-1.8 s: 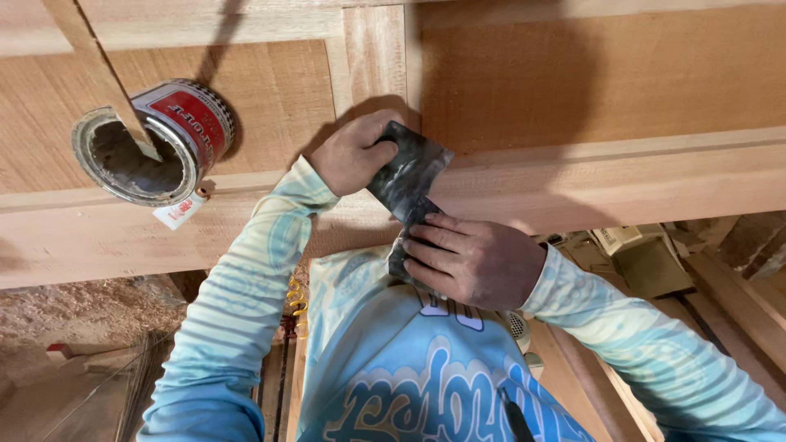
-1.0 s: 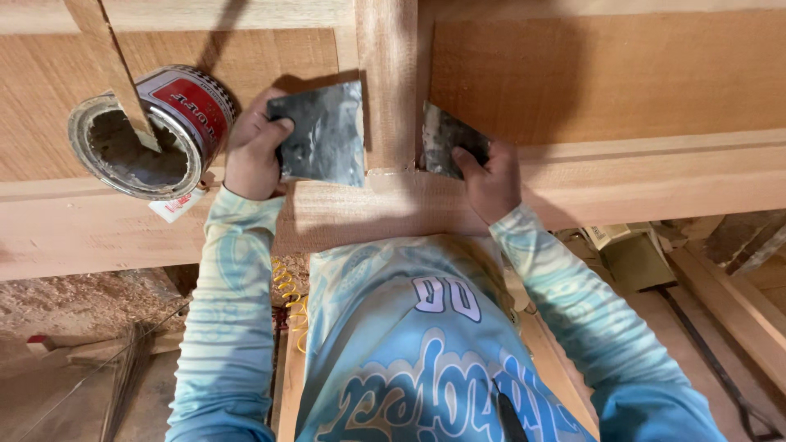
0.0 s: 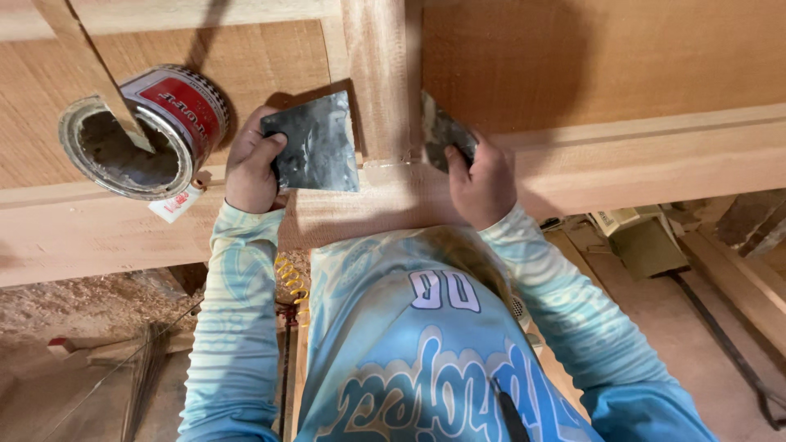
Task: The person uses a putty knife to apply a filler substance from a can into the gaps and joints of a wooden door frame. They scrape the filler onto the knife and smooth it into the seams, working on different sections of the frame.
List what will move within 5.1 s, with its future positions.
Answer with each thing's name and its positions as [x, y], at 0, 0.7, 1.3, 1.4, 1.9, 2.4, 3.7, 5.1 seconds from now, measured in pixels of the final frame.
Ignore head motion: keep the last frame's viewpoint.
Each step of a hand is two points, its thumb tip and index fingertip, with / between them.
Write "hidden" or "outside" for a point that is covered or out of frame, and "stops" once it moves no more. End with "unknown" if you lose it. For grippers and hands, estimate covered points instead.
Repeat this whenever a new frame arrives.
wide metal putty scraper: [314, 142] [394, 156] [375, 137] [369, 145] [400, 191] [333, 146] [340, 156] [382, 134]
narrow metal putty scraper: [446, 135] [464, 177] [442, 206] [480, 175] [457, 199] [457, 144] [429, 156] [442, 187]
left hand: [279, 142]/[289, 122] [363, 161]/[362, 133] [340, 145]/[350, 112] [337, 143]/[348, 116] [375, 174]/[398, 157] [300, 142]/[322, 114] [307, 151]/[325, 121] [349, 141]/[360, 108]
right hand: [446, 150]/[449, 139] [466, 196]/[474, 170] [436, 220]/[440, 188] [493, 186]/[495, 163] [465, 193]/[446, 171] [470, 162]/[453, 140] [440, 170]/[427, 159] [464, 202]/[446, 171]

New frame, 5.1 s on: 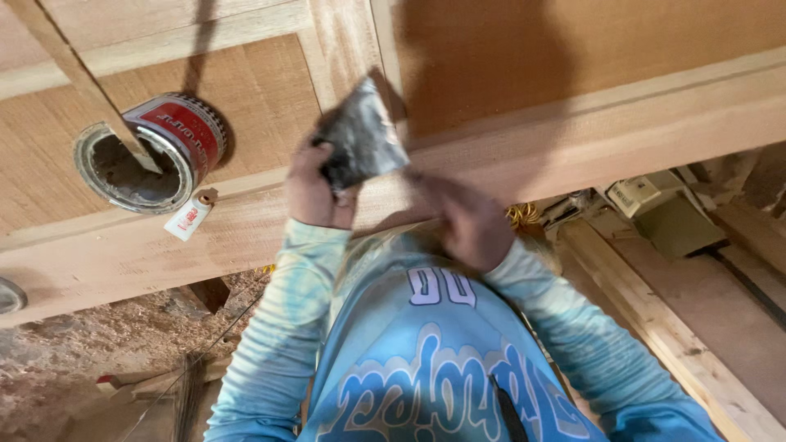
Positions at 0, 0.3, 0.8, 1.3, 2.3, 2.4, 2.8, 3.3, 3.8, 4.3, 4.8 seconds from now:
wide metal putty scraper: [362, 139] [331, 140] [344, 141] [348, 139] [344, 133] [344, 133] [351, 139] [355, 136] [361, 141] [371, 132] [427, 144]
narrow metal putty scraper: [426, 188] [479, 130] [453, 116] [445, 119] [469, 118] [466, 125] [434, 137] [439, 146] [412, 194] [497, 148] [457, 192]
left hand: [328, 148]/[339, 114] [297, 145]/[312, 124] [313, 145]/[325, 130] [320, 146]/[330, 125] [314, 136]/[325, 117] [314, 141]/[325, 119] [322, 146]/[331, 118] [322, 142]/[336, 120] [333, 137]/[344, 123] [344, 137]/[354, 122] [405, 130]/[409, 119]
right hand: [450, 202]/[429, 172] [486, 134]/[489, 110] [459, 125]/[462, 108] [456, 141]/[457, 135] [473, 140]/[474, 126] [470, 151]/[473, 117] [445, 168]/[443, 130] [444, 188]/[440, 152] [432, 205]/[430, 178] [496, 168]/[484, 137] [491, 207]/[464, 189]

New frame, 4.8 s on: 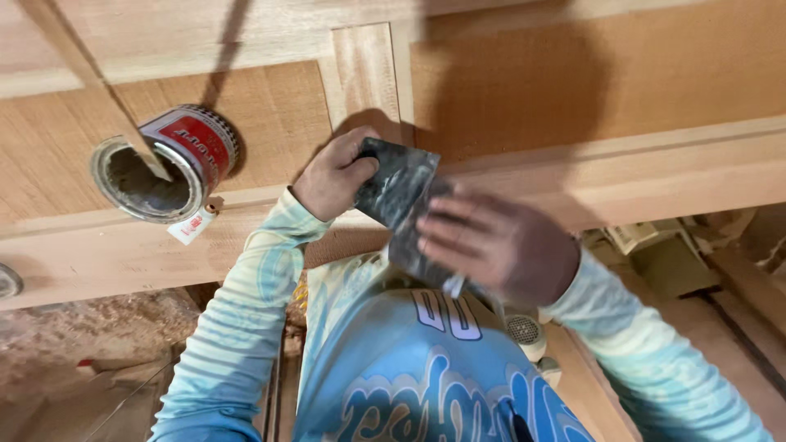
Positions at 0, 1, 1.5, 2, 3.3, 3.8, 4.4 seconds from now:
wide metal putty scraper: [395, 182] [387, 175] [322, 169] [321, 188] stops
narrow metal putty scraper: [420, 242] [425, 264] [439, 147] [423, 139] [430, 165] [436, 168] [437, 163]
left hand: [373, 166]/[379, 154] [377, 149]/[391, 143] [283, 153]/[299, 138] [284, 178]/[300, 159] stops
right hand: [454, 261]/[427, 240] [449, 288]/[428, 269] [449, 164]/[454, 160] [430, 158]/[435, 159] [450, 172]/[439, 162] [453, 174]/[438, 161] [451, 171]/[445, 159]

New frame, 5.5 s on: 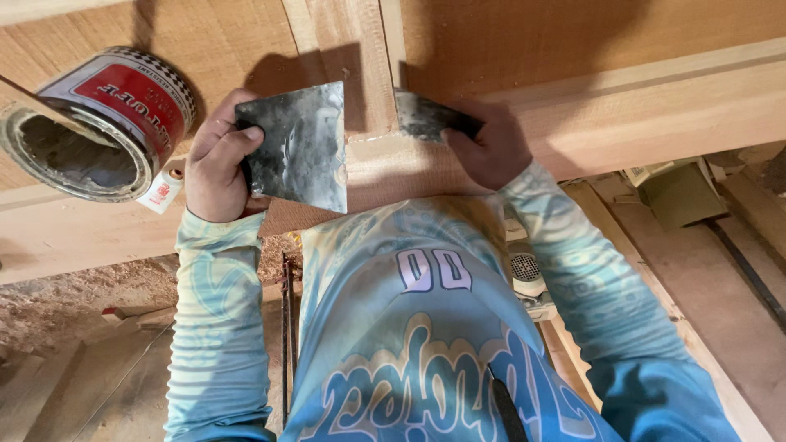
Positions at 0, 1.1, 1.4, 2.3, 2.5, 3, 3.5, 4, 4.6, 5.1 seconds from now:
wide metal putty scraper: [295, 145] [300, 76] [285, 88] [282, 85] [279, 84] [272, 87] [278, 90] [278, 88] [291, 88] [285, 83]
narrow metal putty scraper: [434, 118] [462, 103] [434, 64] [436, 73] [433, 75] [452, 63] [431, 84] [437, 84] [430, 97] [392, 130]
left hand: [252, 136]/[271, 112] [249, 84]/[268, 48] [238, 95]/[259, 61] [237, 99]/[253, 53] [235, 96]/[250, 47] [228, 98]/[242, 64] [236, 99]/[251, 57] [237, 96]/[251, 56] [249, 97]/[268, 60] [243, 98]/[257, 64]
right hand: [450, 132]/[445, 114] [468, 120]/[478, 84] [447, 82]/[456, 49] [439, 90]/[455, 53] [437, 96]/[452, 58] [462, 81]/[475, 46] [436, 107]/[447, 83] [437, 108]/[449, 88] [434, 142]/[433, 96] [412, 158]/[395, 117]

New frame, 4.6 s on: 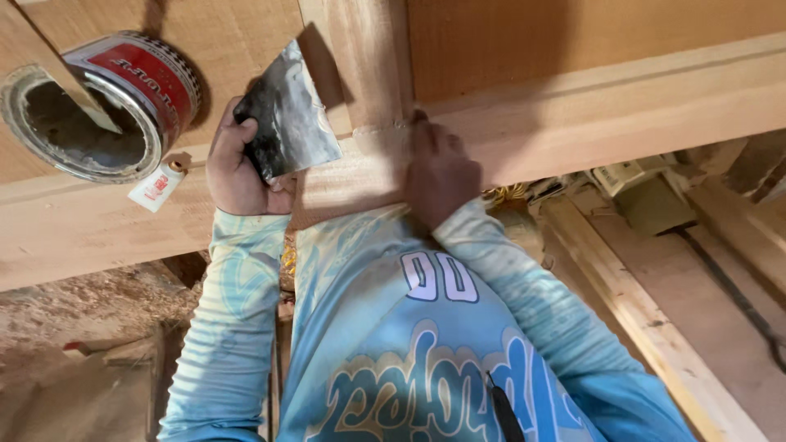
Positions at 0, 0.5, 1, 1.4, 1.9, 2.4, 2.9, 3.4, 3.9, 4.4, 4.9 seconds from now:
wide metal putty scraper: [286, 115] [279, 111] [279, 120] [277, 120] [276, 123] [279, 127] [296, 136] [306, 140] [311, 155] [319, 139] [321, 144]
narrow metal putty scraper: [413, 125] [378, 155] [400, 101] [397, 116] [402, 131] [423, 125] [424, 160] [420, 150] [402, 96] [433, 101] [388, 124]
left hand: [245, 123]/[265, 90] [238, 124]/[253, 94] [241, 131]/[253, 97] [234, 125]/[252, 95] [234, 129]/[252, 94] [238, 138]/[253, 107] [255, 141]/[273, 101] [265, 145]/[280, 105] [276, 161]/[273, 138] [285, 153]/[283, 133] [296, 147]/[293, 124]
right hand: [417, 166]/[415, 124] [397, 180]/[381, 142] [425, 120]/[406, 95] [415, 142]/[401, 105] [419, 151]/[403, 120] [447, 135]/[414, 125] [425, 184]/[423, 138] [424, 161]/[413, 131] [427, 108]/[390, 92] [426, 135]/[408, 96] [403, 126]/[378, 110]

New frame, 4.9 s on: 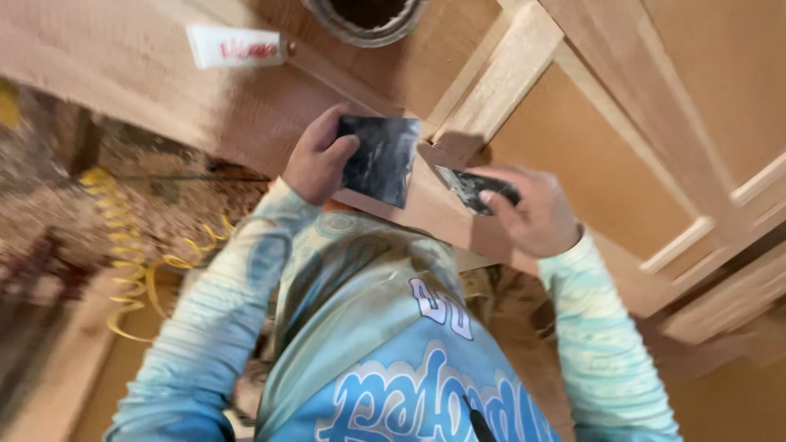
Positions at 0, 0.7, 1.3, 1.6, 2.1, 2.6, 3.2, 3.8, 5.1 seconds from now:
wide metal putty scraper: [378, 157] [389, 159] [362, 161] [392, 155] [374, 152] [397, 155] [402, 183] [405, 181] [348, 174]
narrow metal putty scraper: [476, 189] [438, 185] [440, 156] [430, 163] [468, 103] [478, 164] [517, 154] [481, 198] [435, 181]
left hand: [356, 145]/[365, 125] [366, 144]/[374, 132] [331, 157]/[332, 146] [358, 161]/[354, 153] [344, 160]/[349, 148] [371, 167]/[372, 157] [372, 173]/[376, 163] [378, 172]/[382, 160] [322, 170]/[323, 158]
right hand: [488, 198]/[475, 175] [469, 182]/[427, 176] [483, 150]/[444, 157] [452, 167]/[407, 144] [486, 113]/[485, 89] [483, 172]/[475, 148] [516, 133]/[509, 122] [483, 193]/[486, 179] [467, 182]/[444, 180]

